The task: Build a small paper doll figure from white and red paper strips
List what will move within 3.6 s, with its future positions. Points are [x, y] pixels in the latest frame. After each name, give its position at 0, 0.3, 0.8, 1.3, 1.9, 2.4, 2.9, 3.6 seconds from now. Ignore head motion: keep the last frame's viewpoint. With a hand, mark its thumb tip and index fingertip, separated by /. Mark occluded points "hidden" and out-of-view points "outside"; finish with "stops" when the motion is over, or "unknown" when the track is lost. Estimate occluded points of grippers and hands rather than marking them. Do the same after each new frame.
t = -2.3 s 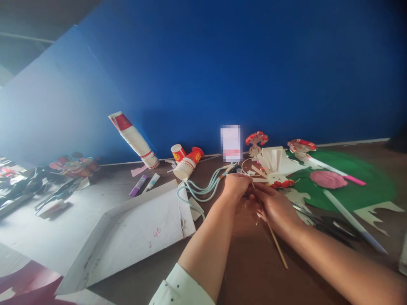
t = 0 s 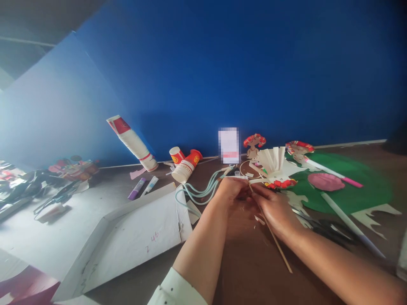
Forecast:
thin wooden stick: [272, 230] [271, 232] [274, 234] [274, 229] [271, 221] [273, 223] [276, 222] [278, 223]
white and red fringed paper figure: [275, 170] [264, 173] [271, 170] [260, 168] [258, 171] [263, 170] [265, 169] [267, 167]
right hand: [248, 194]/[247, 185] [247, 195]/[248, 188] [248, 196]/[251, 186] [248, 193]/[248, 184] [249, 192]/[248, 183] [252, 189]/[250, 186] [249, 186]/[253, 187] [250, 184]/[255, 188]

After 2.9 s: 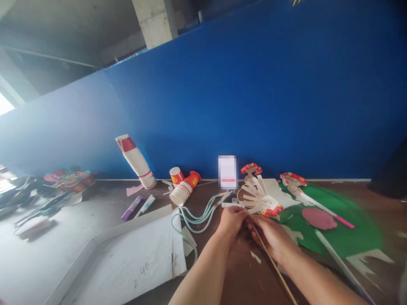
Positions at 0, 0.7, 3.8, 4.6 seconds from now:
thin wooden stick: [273, 261] [274, 263] [273, 279] [273, 275]
white and red fringed paper figure: [261, 199] [263, 199] [256, 210] hidden

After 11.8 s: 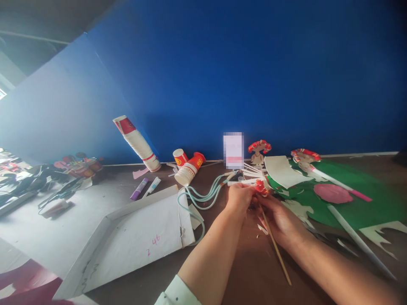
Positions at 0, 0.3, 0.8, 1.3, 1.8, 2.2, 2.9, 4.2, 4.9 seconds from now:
white and red fringed paper figure: [256, 180] [256, 179] [256, 181] [255, 183] [257, 181] [262, 180] [264, 181] [262, 177] [259, 178]
left hand: [259, 190]/[254, 190] [259, 189]/[253, 190] [258, 186]/[255, 191] [259, 188]/[256, 193] [259, 191]/[258, 197] [257, 188]/[255, 192] [258, 184]/[254, 187] stops

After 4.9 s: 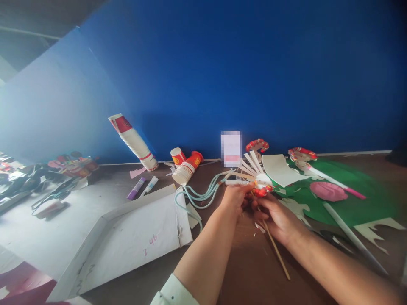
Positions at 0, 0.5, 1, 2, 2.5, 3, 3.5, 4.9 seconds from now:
thin wooden stick: [271, 237] [272, 235] [273, 235] [271, 236] [270, 235] [270, 236] [271, 236] [264, 246]
left hand: [256, 182]/[251, 188] [252, 183]/[252, 184] [256, 185]/[252, 185] [259, 186]/[252, 185] [255, 185]/[251, 189] [258, 184]/[250, 188] [255, 185]/[251, 189] [241, 186]/[242, 187]
right hand: [251, 197]/[254, 191] [253, 197]/[256, 191] [253, 198]/[257, 192] [251, 196]/[255, 191] [251, 196]/[255, 192] [250, 197]/[251, 195] [251, 198]/[252, 194] [242, 208]/[242, 203]

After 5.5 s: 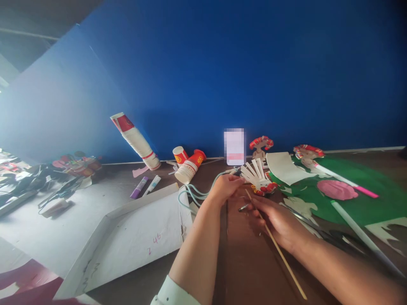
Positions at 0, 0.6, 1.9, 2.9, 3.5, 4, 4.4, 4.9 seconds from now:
thin wooden stick: [275, 242] [272, 237] [282, 233] [284, 233] [281, 229] [283, 231] [284, 235] [282, 235]
left hand: [246, 179]/[246, 184] [246, 181]/[245, 180] [250, 186]/[251, 186] [252, 184]/[253, 187] [257, 180]/[254, 181] [259, 181]/[256, 183] [258, 183]/[253, 185] [255, 184]/[252, 187]
right hand: [249, 199]/[248, 197] [250, 197]/[247, 189] [254, 192]/[255, 190] [254, 193]/[256, 189] [256, 189]/[260, 186] [256, 189]/[259, 185] stops

